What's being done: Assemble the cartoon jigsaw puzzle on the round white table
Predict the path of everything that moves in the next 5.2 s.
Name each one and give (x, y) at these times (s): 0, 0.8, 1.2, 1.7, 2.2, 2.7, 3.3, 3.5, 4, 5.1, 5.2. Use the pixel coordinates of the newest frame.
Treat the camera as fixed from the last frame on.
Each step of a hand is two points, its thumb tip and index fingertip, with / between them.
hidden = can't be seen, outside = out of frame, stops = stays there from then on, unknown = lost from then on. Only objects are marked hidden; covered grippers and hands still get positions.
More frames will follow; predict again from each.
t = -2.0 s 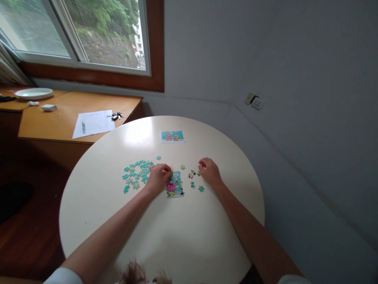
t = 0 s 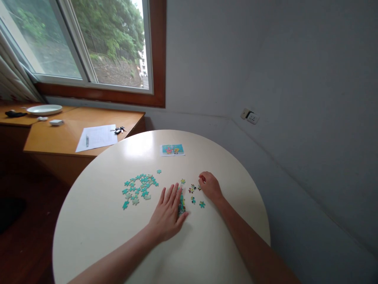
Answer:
left hand: (187, 212)/(182, 188) (187, 212)/(183, 191) (187, 212)/(183, 188) (187, 211)/(184, 187) (151, 175)/(151, 174) (130, 173)/(131, 174) (129, 174)/(133, 173) (129, 173)/(132, 172) (131, 171)/(131, 178) (125, 172)/(129, 170) (125, 172)/(129, 170)
right hand: (202, 178)/(199, 180) (202, 178)/(200, 180) (203, 178)/(200, 180) (205, 177)/(202, 178) (205, 176)/(203, 177) (210, 173)/(209, 172) (207, 174)/(206, 174) stops

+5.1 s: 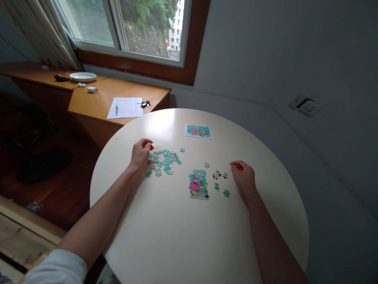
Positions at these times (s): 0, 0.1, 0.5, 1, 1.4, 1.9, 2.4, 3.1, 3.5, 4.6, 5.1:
left hand: (149, 144)/(153, 143) (149, 144)/(153, 143) (151, 147)/(153, 147) (154, 155)/(156, 154) (153, 157)/(157, 156) (156, 158)/(156, 157) (157, 159)/(155, 158) (158, 158)/(158, 156) stops

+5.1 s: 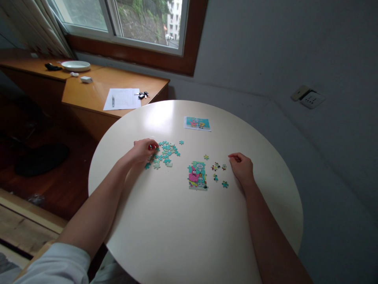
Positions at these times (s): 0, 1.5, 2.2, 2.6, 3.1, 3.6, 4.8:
small turquoise puzzle piece: hidden (162, 151) (169, 147) (190, 156) (191, 159) stops
left hand: (155, 150)/(159, 149) (164, 153)/(164, 151) (169, 147)/(170, 147) (189, 155)/(189, 157) (190, 157)/(189, 160) (189, 159)/(189, 162) (188, 160)/(189, 163)

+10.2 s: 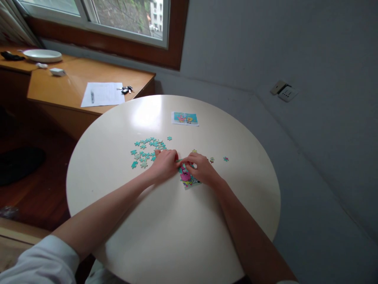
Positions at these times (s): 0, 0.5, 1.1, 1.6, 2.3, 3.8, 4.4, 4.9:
small turquoise puzzle piece: (178, 163) (179, 162) (181, 163) (182, 163) (199, 151) (198, 153) (199, 155) (198, 151)
left hand: (180, 162)/(176, 163) (180, 160)/(179, 160) (179, 164)/(180, 162) (178, 164)/(177, 163) (137, 135)/(137, 137) (147, 143)/(146, 143) (145, 143)/(146, 144) (143, 143)/(143, 143)
right hand: (187, 164)/(179, 165) (186, 164)/(178, 165) (183, 166)/(180, 163) (185, 164)/(183, 166) (197, 152)/(198, 157) (197, 153)/(199, 159) (200, 154)/(204, 160) (197, 153)/(202, 155)

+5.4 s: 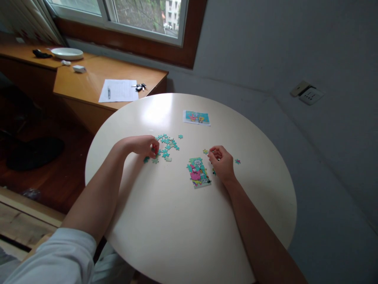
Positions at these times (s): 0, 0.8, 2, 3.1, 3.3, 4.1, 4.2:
small turquoise puzzle piece: hidden (156, 148) (174, 148) (188, 158) (189, 159) stops
left hand: (155, 158)/(155, 156) (155, 150)/(154, 149) (173, 149)/(173, 151) (186, 158)/(189, 159) (186, 159)/(189, 160) stops

